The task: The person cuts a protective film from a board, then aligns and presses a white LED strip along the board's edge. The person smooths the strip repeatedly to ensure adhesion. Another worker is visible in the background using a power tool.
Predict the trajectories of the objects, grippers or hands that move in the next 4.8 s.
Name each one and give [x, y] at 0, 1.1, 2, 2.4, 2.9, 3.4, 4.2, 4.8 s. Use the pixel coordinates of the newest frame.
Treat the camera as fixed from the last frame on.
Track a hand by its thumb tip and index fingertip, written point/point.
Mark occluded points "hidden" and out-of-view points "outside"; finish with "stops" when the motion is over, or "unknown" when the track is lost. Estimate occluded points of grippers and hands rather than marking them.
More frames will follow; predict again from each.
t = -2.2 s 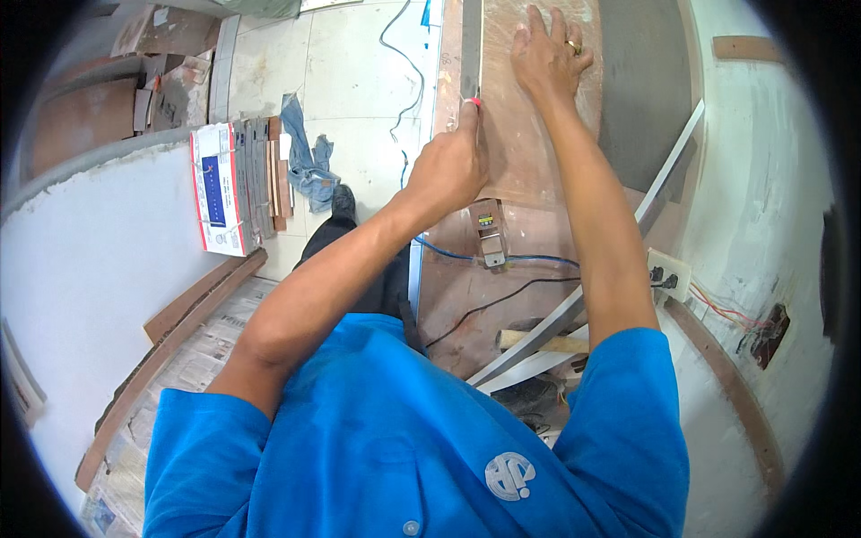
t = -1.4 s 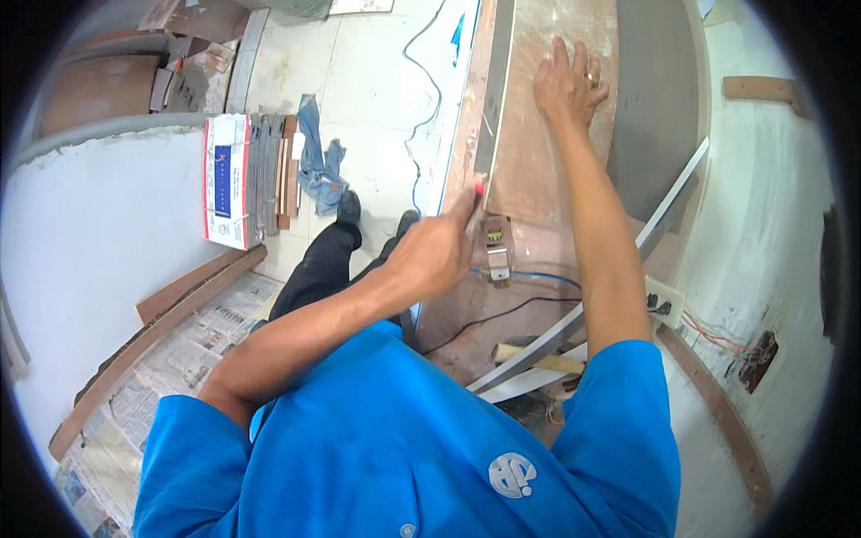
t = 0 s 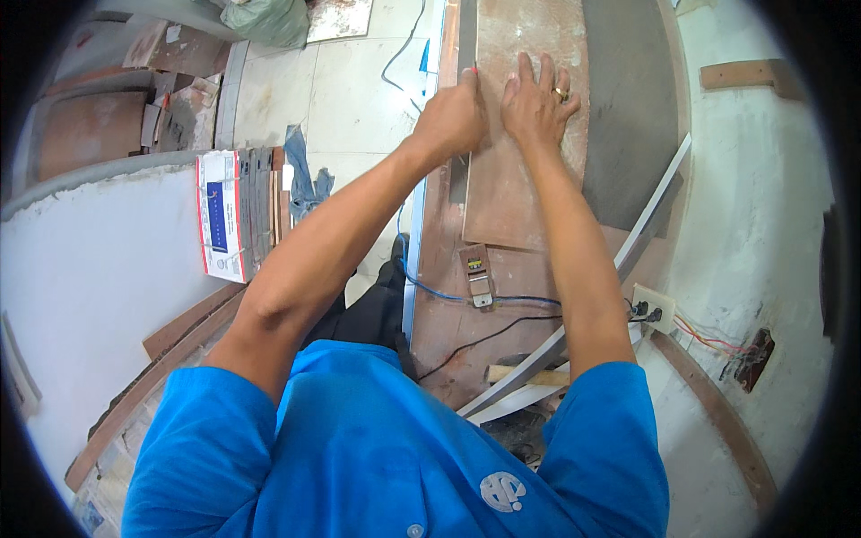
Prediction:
red and black utility knife: [475, 75] [454, 17] [476, 51] [464, 159] [451, 232] [466, 143] [436, 251] [313, 161]
left hand: [476, 106]/[468, 81] [452, 45]/[443, 19] [476, 77]/[470, 52] [458, 204]/[459, 164] [440, 270]/[441, 222] [463, 184]/[453, 142] [427, 281]/[428, 232] [308, 175]/[317, 163]
right hand: [516, 80]/[527, 55] [517, 84]/[529, 59] [514, 82]/[526, 55] [513, 79]/[525, 55] [516, 77]/[527, 52] [517, 79]/[527, 53] [515, 80]/[528, 55] [478, 118]/[510, 82]

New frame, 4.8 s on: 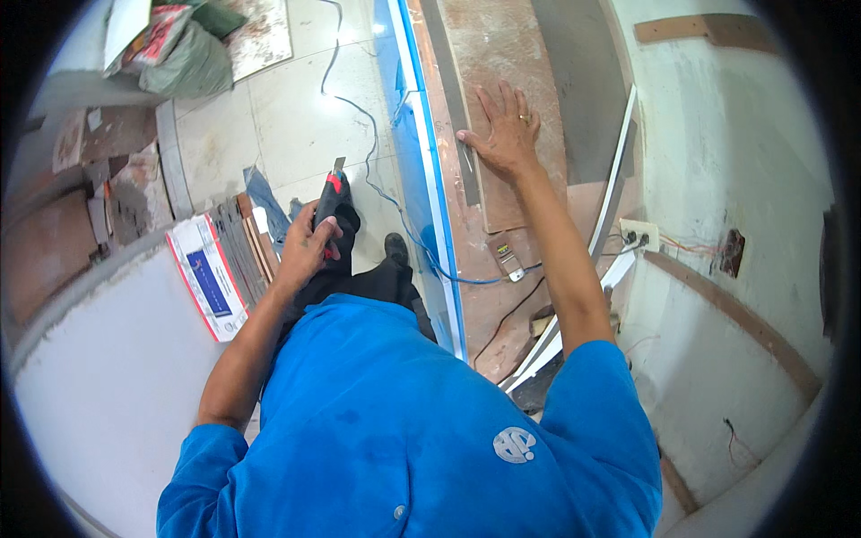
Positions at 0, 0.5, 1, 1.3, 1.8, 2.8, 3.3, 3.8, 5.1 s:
red and black utility knife: [330, 204] [285, 139] [322, 76] [364, 1] outside outside outside outside [446, 7]
left hand: [333, 220]/[331, 205] [284, 157]/[286, 147] [316, 94]/[317, 85] [361, 22]/[363, 14] outside outside outside outside [446, 29]/[443, 21]
right hand: [467, 125]/[487, 87] [479, 106]/[507, 83] [445, 115]/[463, 88] [439, 116]/[452, 95] [420, 95]/[466, 76] [422, 78]/[455, 80] [403, 20]/[444, 21] [414, 11]/[452, 12] [428, 75]/[456, 67]

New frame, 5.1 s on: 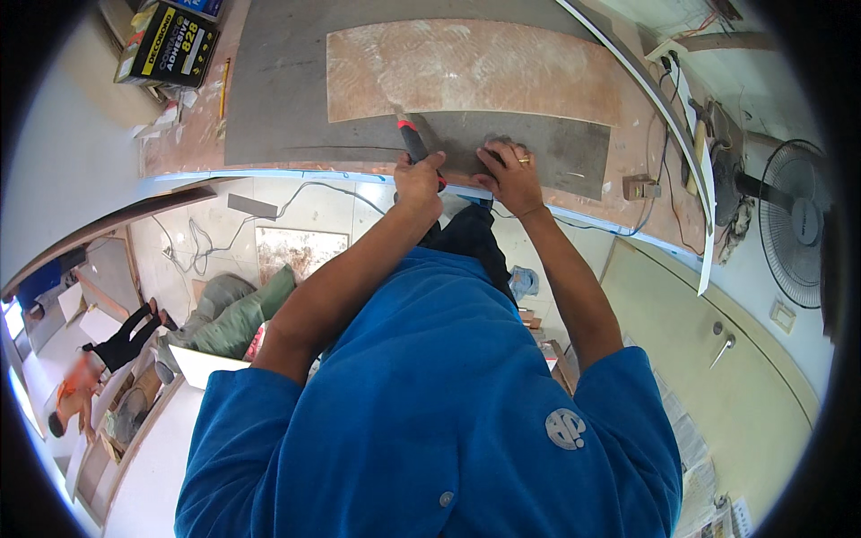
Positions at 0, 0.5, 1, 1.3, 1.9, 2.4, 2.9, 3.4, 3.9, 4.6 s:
red and black utility knife: [414, 144] [438, 156] [448, 122] [433, 122] stops
long white and gray laminate strip: hidden [451, 175] [442, 163] [418, 159] [400, 152] [379, 147] [377, 157] [375, 143] [415, 139] [425, 158]
left hand: [442, 153]/[428, 149] [457, 177]/[447, 170] [422, 133]/[433, 105] [326, 155]/[315, 159] [287, 142]/[299, 152] [270, 144]/[275, 156] [245, 146]/[246, 158] [221, 153]/[229, 153] [296, 143]/[302, 151] [350, 140]/[353, 147]
right hand: [479, 180]/[479, 153] [475, 173]/[477, 165] [476, 180]/[474, 161] [486, 184]/[480, 157] [496, 173]/[491, 150] [493, 174]/[487, 153] [492, 175]/[486, 155] [503, 173]/[508, 176] [499, 171]/[497, 164] [494, 195]/[494, 178]

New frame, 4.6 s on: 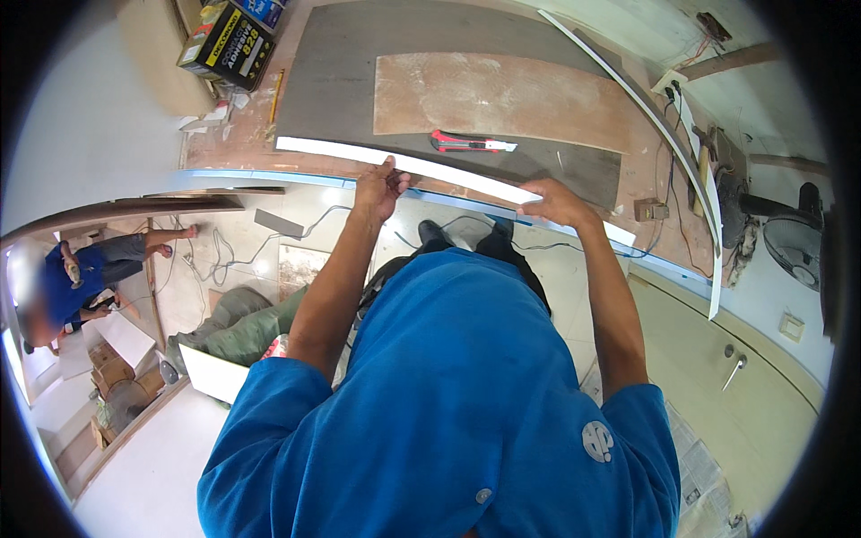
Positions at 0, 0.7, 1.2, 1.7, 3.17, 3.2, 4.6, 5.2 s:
red and black utility knife: [467, 143] [467, 143] [467, 143] [467, 143] [467, 143] [467, 143] [471, 145] [330, 162]
small wooden hand plane: [650, 210] [650, 210] [650, 210] [650, 210] [624, 185] [621, 184] [475, 174] [358, 170]
long white and gray laminate strip: [457, 176] [466, 156] [492, 152] [519, 187] [701, 245] [700, 247] [566, 82] [546, 89]
left hand: [390, 157]/[392, 163] [358, 135]/[361, 138] [373, 124]/[377, 127] [427, 147]/[428, 149] [624, 211]/[629, 192] [624, 211]/[629, 194] [455, 183]/[461, 161] [354, 191]/[339, 177]
right hand: [518, 211]/[518, 198] [616, 216]/[616, 214] [639, 215]/[643, 210] [630, 244]/[628, 231] [725, 283]/[723, 270] [724, 283]/[722, 270] [632, 108]/[627, 105] [589, 102]/[588, 100]

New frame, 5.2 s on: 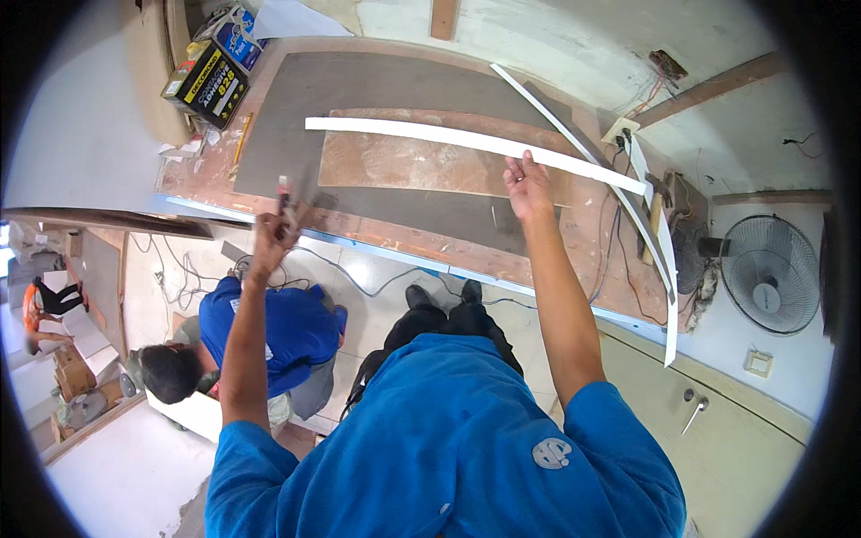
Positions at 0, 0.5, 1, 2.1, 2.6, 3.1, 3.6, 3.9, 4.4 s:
red and black utility knife: [282, 204] [267, 171] [265, 182] stops
small wooden hand plane: [304, 215] [282, 186] [388, 284] [446, 274] [462, 352] [483, 355] [458, 328] [483, 351] [481, 348]
brown plywood board: [444, 156] [444, 156] [444, 156] [426, 213] [429, 235] [441, 249] stops
long white and gray laminate strip: [484, 143] [503, 193] [423, 186] [423, 245] [426, 251] [424, 267] [419, 269] [405, 252] [401, 245]
left hand: [300, 234]/[289, 220] [283, 201]/[288, 200] [385, 296]/[399, 274] [441, 265]/[442, 262] [455, 343]/[456, 332] [477, 341]/[471, 327] [456, 314]/[455, 309] [483, 341]/[480, 337] [484, 338]/[458, 328]
right hand: [526, 154]/[527, 153] [570, 149]/[565, 155] [428, 135]/[429, 140] [478, 226]/[479, 190] [492, 293]/[461, 255] [469, 302]/[434, 264] stops

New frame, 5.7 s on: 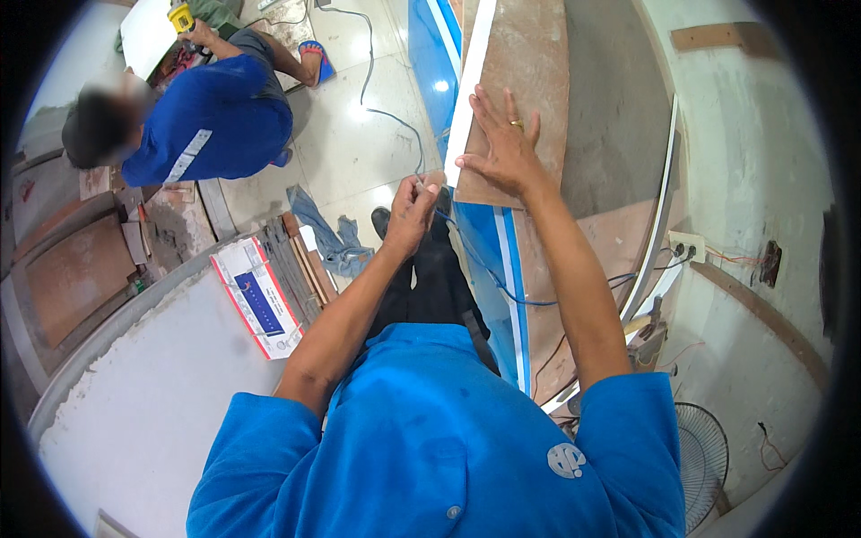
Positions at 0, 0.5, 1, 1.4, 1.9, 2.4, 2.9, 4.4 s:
small wooden hand plane: [432, 191] [429, 190] [423, 163] [417, 185] [412, 223] [427, 188] [432, 173] [441, 171]
long white and gray laminate strip: [474, 67] [473, 71] [472, 69] [478, 52] [478, 52] [478, 52] [482, 47] [481, 57]
left hand: [430, 186]/[431, 182] [425, 175]/[434, 177] [412, 142]/[415, 128] [410, 165]/[421, 155] [393, 184]/[429, 184] [436, 195]/[430, 176] [430, 177]/[428, 162] [441, 179]/[430, 157]
right hand: [460, 168]/[474, 99] [464, 175]/[475, 98] [463, 177]/[471, 100] [471, 175]/[441, 137] [423, 251]/[408, 197] [446, 183]/[463, 125] [462, 166]/[478, 89] [467, 148]/[478, 88]

